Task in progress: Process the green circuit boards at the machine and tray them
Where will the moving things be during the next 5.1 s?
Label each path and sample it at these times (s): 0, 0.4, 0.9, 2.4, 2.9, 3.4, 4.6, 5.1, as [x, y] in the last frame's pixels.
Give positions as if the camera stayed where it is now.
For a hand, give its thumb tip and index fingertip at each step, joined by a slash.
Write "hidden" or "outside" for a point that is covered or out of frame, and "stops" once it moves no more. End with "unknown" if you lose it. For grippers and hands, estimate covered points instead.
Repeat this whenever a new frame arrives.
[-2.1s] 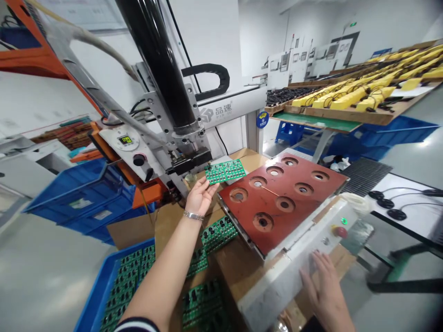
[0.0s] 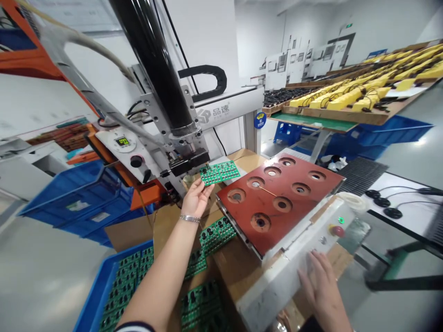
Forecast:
green circuit board: [220, 172] [219, 173] [219, 176] [217, 174] [215, 172] [215, 170] [211, 177] [207, 176]
left hand: [202, 180]/[202, 179] [200, 180]/[200, 179] [201, 184]/[201, 181] [197, 181]/[198, 180] [197, 179]/[197, 178] [197, 177]/[197, 176] [194, 188]/[193, 185] [190, 189]/[188, 186]

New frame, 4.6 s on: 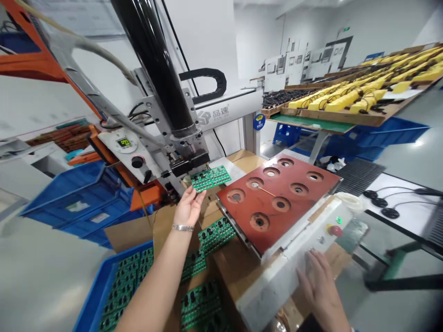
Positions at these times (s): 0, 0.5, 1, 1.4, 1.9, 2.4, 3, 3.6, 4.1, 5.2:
green circuit board: [211, 178] [207, 177] [205, 179] [206, 177] [205, 176] [205, 174] [205, 176] [202, 181] stops
left hand: [194, 188]/[193, 186] [191, 190]/[188, 186] [190, 193]/[187, 189] [191, 189]/[188, 187] [189, 189]/[186, 187] [189, 186]/[186, 185] [189, 188]/[186, 186] [185, 194]/[183, 191] [185, 193]/[182, 191] [181, 192]/[180, 191]

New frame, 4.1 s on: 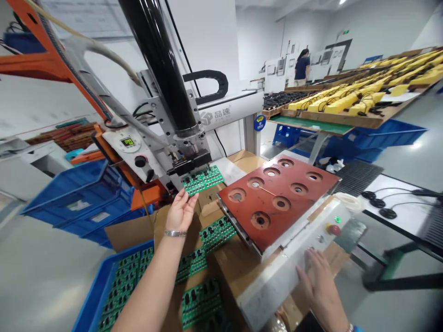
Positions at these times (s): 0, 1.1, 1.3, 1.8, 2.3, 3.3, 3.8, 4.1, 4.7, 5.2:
green circuit board: [203, 180] [200, 180] [200, 178] [201, 176] [200, 178] [175, 292] outside hidden hidden hidden
thin wooden stick: [269, 191] [269, 191] [269, 191] [269, 191] [269, 191] [259, 189] outside hidden hidden outside
left hand: [187, 192]/[184, 190] [183, 191]/[182, 189] [182, 190]/[182, 189] [183, 187]/[183, 186] [184, 191]/[182, 189] outside/[134, 321] unknown

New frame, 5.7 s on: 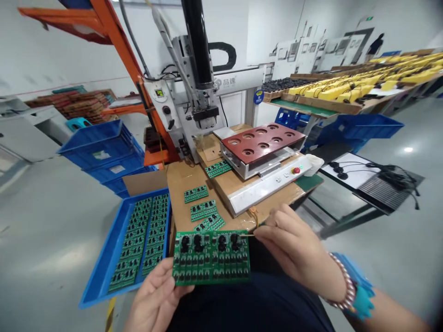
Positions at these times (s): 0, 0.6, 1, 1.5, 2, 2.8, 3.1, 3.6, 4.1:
thin wooden stick: [247, 236] [247, 234] [249, 234] [249, 234] [248, 237] [247, 240] [250, 234] [250, 241] [247, 246]
right hand: [266, 237]/[257, 237] [266, 237]/[257, 238] [268, 237]/[258, 237] [270, 236]/[262, 237] [268, 240]/[259, 241] [268, 243]/[256, 244] [269, 238]/[261, 240] [271, 244]/[260, 245] [266, 248]/[254, 248]

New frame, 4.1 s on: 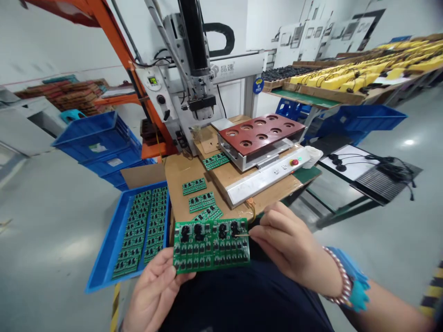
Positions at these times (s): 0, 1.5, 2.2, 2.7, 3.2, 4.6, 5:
thin wooden stick: [243, 235] [248, 227] [246, 232] [248, 230] [247, 226] [241, 229] [242, 227]
right hand: [260, 237]/[248, 237] [265, 230]/[255, 231] [264, 234]/[253, 235] [265, 232]/[259, 235] [264, 228]/[259, 230] [261, 231]/[250, 232] [263, 227]/[253, 230]

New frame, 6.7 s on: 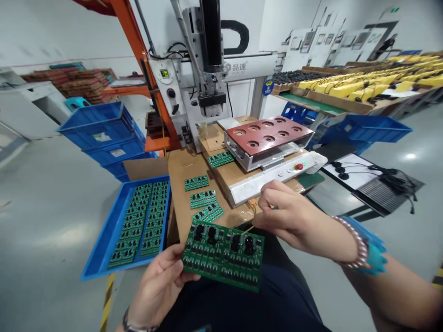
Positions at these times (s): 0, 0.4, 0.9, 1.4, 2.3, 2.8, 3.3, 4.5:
green circuit board: [224, 254] [221, 250] [220, 245] [220, 244] [217, 244] [219, 244] [218, 244] [218, 240]
right hand: [264, 224]/[257, 228] [265, 228]/[258, 231] [265, 235]/[253, 236] [268, 235]/[256, 235] [267, 228]/[257, 230] [265, 229]/[255, 233] [265, 227]/[255, 231] [267, 234]/[258, 238]

